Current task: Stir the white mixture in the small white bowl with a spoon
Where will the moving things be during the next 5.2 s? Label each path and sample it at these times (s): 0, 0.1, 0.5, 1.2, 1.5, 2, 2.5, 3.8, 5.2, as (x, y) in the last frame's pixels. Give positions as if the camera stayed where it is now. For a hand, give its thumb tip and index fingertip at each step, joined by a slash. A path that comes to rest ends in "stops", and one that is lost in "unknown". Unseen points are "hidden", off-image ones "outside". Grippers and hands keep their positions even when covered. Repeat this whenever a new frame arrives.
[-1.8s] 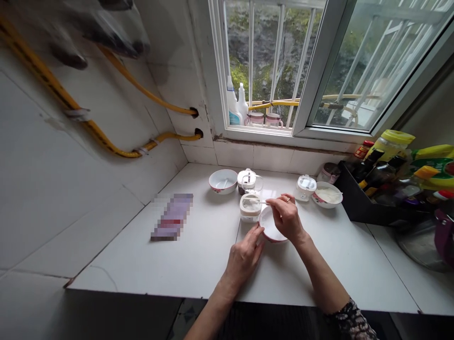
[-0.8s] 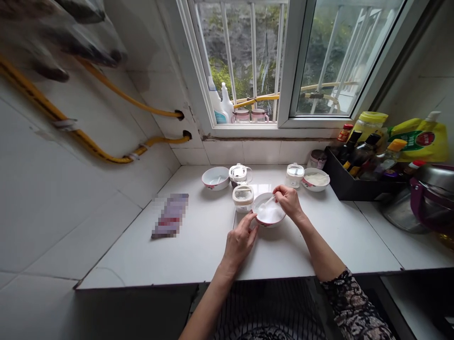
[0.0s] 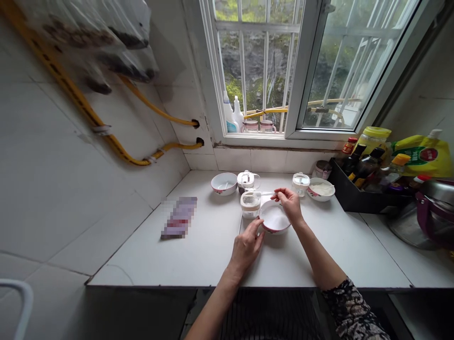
small white plastic spoon: (265, 194) (260, 195) (273, 201) (272, 208) (273, 206) (267, 195) (265, 197) (275, 206) (273, 208)
right hand: (277, 192)/(273, 192) (272, 194)/(267, 194) (285, 194)/(279, 195) (280, 202)/(276, 205) (285, 199)/(281, 200) (280, 193)/(277, 193) (279, 194)/(274, 195) (287, 200)/(283, 200) (282, 200)/(278, 202)

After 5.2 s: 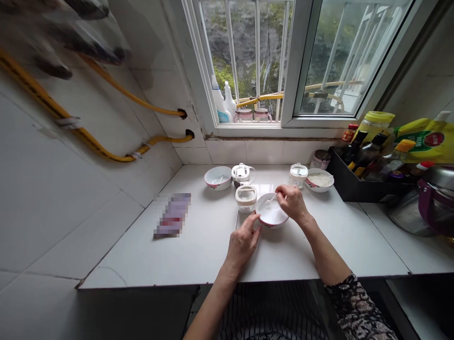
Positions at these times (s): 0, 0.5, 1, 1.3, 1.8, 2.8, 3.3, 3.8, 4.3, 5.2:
small white plastic spoon: (270, 201) (265, 207) (273, 204) (274, 204) (274, 207) (256, 191) (269, 205) (272, 202) (272, 206) (253, 194)
right hand: (280, 193)/(275, 196) (273, 200)/(266, 204) (279, 196)/(273, 200) (282, 194)/(276, 199) (281, 197)/(275, 199) (268, 191)/(262, 193) (276, 198)/(272, 202) (282, 195)/(277, 196) (280, 198)/(276, 199) (264, 194)/(258, 197)

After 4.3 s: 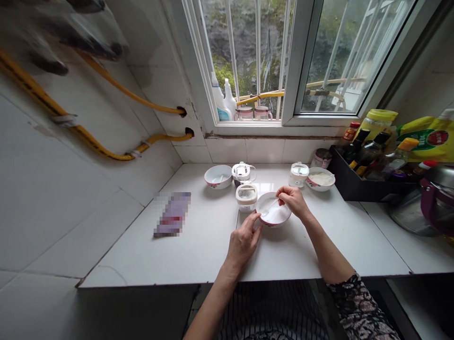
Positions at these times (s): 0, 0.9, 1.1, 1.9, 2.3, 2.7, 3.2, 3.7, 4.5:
small white plastic spoon: (272, 205) (253, 193) (264, 188) (270, 202) (270, 194) (253, 194) (272, 199) (270, 201) (263, 188)
right hand: (280, 197)/(276, 198) (264, 193)/(258, 196) (277, 186)/(272, 187) (281, 194)/(277, 196) (282, 189)/(279, 189) (264, 194)/(257, 195) (282, 191)/(277, 194) (281, 194)/(276, 196) (275, 184)/(273, 184)

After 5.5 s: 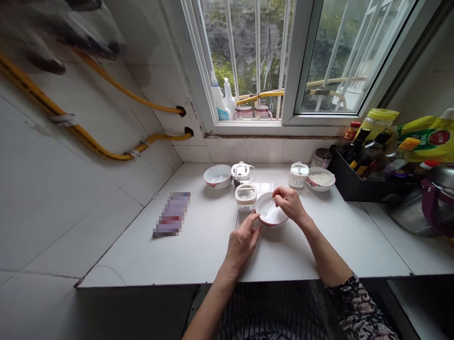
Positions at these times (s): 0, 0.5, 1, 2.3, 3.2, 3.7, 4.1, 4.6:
small white plastic spoon: (270, 205) (271, 202) (263, 186) (269, 202) (270, 204) (269, 204) (271, 201) (269, 192)
right hand: (277, 198)/(273, 201) (283, 192)/(278, 194) (276, 183)/(273, 184) (280, 194)/(276, 195) (280, 196)/(276, 197) (279, 196)/(275, 197) (282, 194)/(278, 195) (281, 187)/(278, 187)

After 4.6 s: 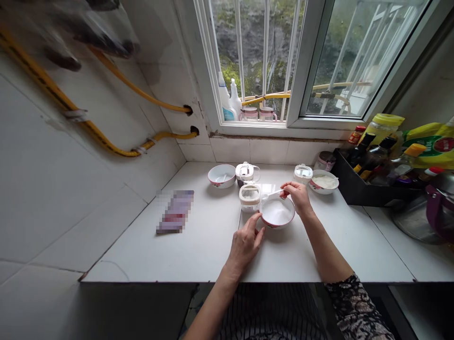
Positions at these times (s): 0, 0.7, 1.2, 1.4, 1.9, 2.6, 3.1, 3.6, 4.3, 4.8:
small white plastic spoon: (272, 194) (275, 199) (273, 206) (278, 205) (277, 204) (275, 189) (260, 192) (280, 211) (281, 205) (265, 187)
right hand: (284, 188)/(281, 189) (286, 190)/(281, 192) (280, 197)/(275, 201) (283, 197)/(278, 200) (285, 196)/(281, 199) (288, 186)/(286, 186) (272, 192)/(265, 194) (285, 200)/(283, 205) (290, 193)/(287, 196) (277, 184)/(275, 185)

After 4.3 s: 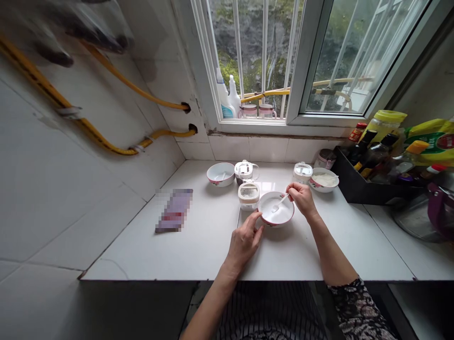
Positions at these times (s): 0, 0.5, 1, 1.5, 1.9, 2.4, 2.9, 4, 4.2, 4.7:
small white plastic spoon: (280, 203) (264, 185) (277, 198) (275, 205) (277, 209) (275, 211) (278, 202) (279, 203) (274, 209) (278, 201)
right hand: (290, 191)/(287, 195) (277, 183)/(274, 184) (286, 189)/(280, 191) (283, 196)/(279, 199) (284, 198)/(281, 201) (283, 199)/(280, 203) (288, 193)/(284, 194) (287, 194)/(284, 198) (280, 199)/(277, 203) (288, 192)/(285, 194)

